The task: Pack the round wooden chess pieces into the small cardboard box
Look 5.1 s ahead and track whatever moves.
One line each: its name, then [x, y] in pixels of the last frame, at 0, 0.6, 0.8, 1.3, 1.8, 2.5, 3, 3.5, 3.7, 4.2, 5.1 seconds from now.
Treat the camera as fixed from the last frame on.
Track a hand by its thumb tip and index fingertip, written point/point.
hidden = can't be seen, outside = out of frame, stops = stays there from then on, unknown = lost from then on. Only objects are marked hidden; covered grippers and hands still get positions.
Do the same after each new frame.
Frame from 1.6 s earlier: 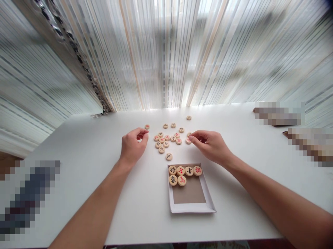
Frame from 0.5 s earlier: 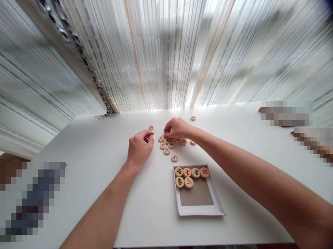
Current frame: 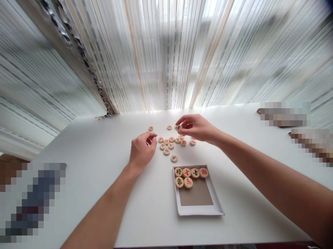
round wooden chess piece with black horse character: [178, 127] [188, 156] [191, 159] [193, 160] [193, 159] [193, 156] [197, 160] [197, 161] [196, 160] [198, 162] [196, 158]
left hand: [156, 138]/[158, 138] [189, 156]/[190, 159] [192, 158]/[195, 159] [195, 161]/[195, 161] [197, 161]/[199, 159] [196, 159]/[194, 152] [197, 166]/[200, 155] [197, 168]/[200, 156] [197, 167]/[197, 155] [201, 171]/[202, 159] [193, 163]/[196, 155]
right hand: [178, 132]/[175, 128] [189, 163]/[186, 156] [192, 162]/[187, 155] [195, 165]/[192, 161] [194, 163]/[193, 160] [194, 164]/[191, 152] [193, 171]/[194, 160] [196, 160]/[194, 162] [195, 165]/[192, 157] [195, 167]/[196, 161] [197, 166]/[195, 157]

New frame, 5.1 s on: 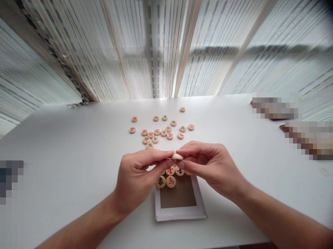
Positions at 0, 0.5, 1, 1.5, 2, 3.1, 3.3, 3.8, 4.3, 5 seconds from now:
round wooden chess piece with black horse character: [177, 158] [177, 156] [176, 156] [176, 156] [180, 165] [179, 164] [177, 160] [175, 160] [175, 159] [184, 168]
left hand: [175, 163]/[177, 153] [176, 164]/[175, 151] [179, 163]/[177, 151] [175, 162]/[177, 151] [180, 172]/[189, 157] [181, 166]/[186, 156] [183, 165]/[183, 155] [182, 167]/[179, 153] [180, 164]/[176, 156] [167, 148]/[167, 151]
right hand: [176, 168]/[176, 156] [177, 166]/[174, 148] [176, 171]/[174, 148] [175, 163]/[171, 159] [171, 181]/[178, 168] [173, 178]/[179, 170] [173, 183]/[177, 166] [180, 162]/[176, 163] [179, 165]/[171, 156] [188, 171]/[182, 169]

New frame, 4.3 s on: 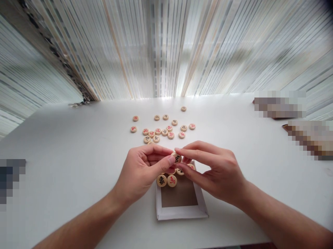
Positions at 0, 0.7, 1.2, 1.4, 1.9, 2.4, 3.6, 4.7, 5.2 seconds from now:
round wooden chess piece with black horse character: [176, 158] [185, 167] [187, 191] [186, 188] [182, 182] stops
round wooden chess piece with black horse character: [157, 118] [157, 118] [157, 118] [157, 118] [157, 118] [157, 118] [157, 118] [167, 130] [171, 149]
left hand: [181, 163]/[177, 155] [168, 147]/[168, 149] [168, 148]/[168, 150] [167, 149]/[168, 149] [168, 149]/[169, 150] [168, 149]/[169, 149] [147, 134]/[149, 135] [157, 139]/[159, 139] [171, 152]/[172, 149]
right hand: [180, 163]/[173, 155] [189, 170]/[183, 168] [189, 192]/[193, 202] unknown

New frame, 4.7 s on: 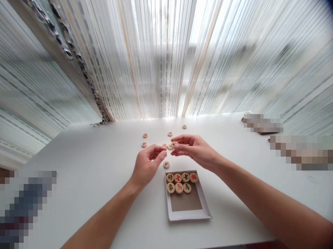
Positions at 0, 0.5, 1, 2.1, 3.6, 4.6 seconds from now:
round wooden chess piece with black horse character: [174, 145] [178, 159] [179, 160] [179, 158] [181, 161] [180, 159]
left hand: [167, 152]/[168, 152] [179, 161]/[179, 159] [182, 165]/[182, 158] [186, 165]/[182, 155] [187, 173]/[185, 162] [179, 165]/[180, 159]
right hand: [172, 145]/[170, 143] [178, 164]/[178, 159] [178, 166]/[180, 161] [180, 164]/[176, 153] [179, 169]/[182, 162] [181, 163]/[180, 158]

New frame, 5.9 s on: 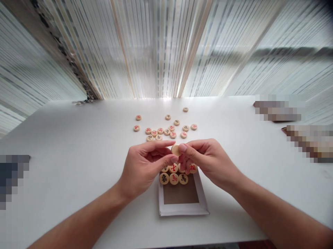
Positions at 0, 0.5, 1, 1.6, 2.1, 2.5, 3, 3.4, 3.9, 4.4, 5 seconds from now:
round wooden chess piece with black horse character: [176, 150] [178, 156] [177, 153] [179, 155] [175, 150] [176, 154] [176, 153] [177, 155] [191, 168] [188, 178] [184, 179]
left hand: [183, 164]/[178, 144] [183, 163]/[187, 152] [183, 163]/[184, 149] [183, 167]/[186, 151] [175, 156]/[176, 149] [171, 157]/[175, 156] [178, 157]/[171, 148] [179, 157]/[172, 149] [171, 149]/[171, 148] stops
right hand: [175, 151]/[176, 163] [171, 162]/[175, 164] [172, 157]/[173, 165] [172, 164]/[175, 165] [175, 162]/[167, 148] [172, 168]/[170, 151] [176, 160]/[173, 153] [178, 160]/[175, 158] [193, 171]/[189, 169] [188, 181]/[184, 180] [187, 182]/[184, 182]

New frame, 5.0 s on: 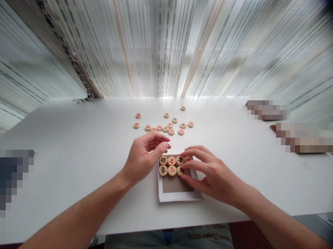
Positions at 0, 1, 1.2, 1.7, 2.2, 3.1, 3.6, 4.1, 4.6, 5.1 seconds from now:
left hand: [169, 142]/[170, 143] [154, 134]/[155, 139] [157, 135]/[157, 142] [157, 135]/[158, 141] [156, 135]/[157, 142] [144, 125]/[147, 128] [146, 128]/[148, 128] [152, 132]/[153, 132] [154, 133]/[156, 134] [148, 128]/[150, 129]
right hand: [184, 173]/[181, 173] [192, 123]/[189, 127] [190, 125]/[188, 129] [190, 125]/[189, 130] [190, 125]/[189, 131] [190, 125]/[190, 131] [190, 124]/[190, 131] [188, 125]/[189, 132] [182, 125]/[177, 124] [170, 126]/[166, 125]

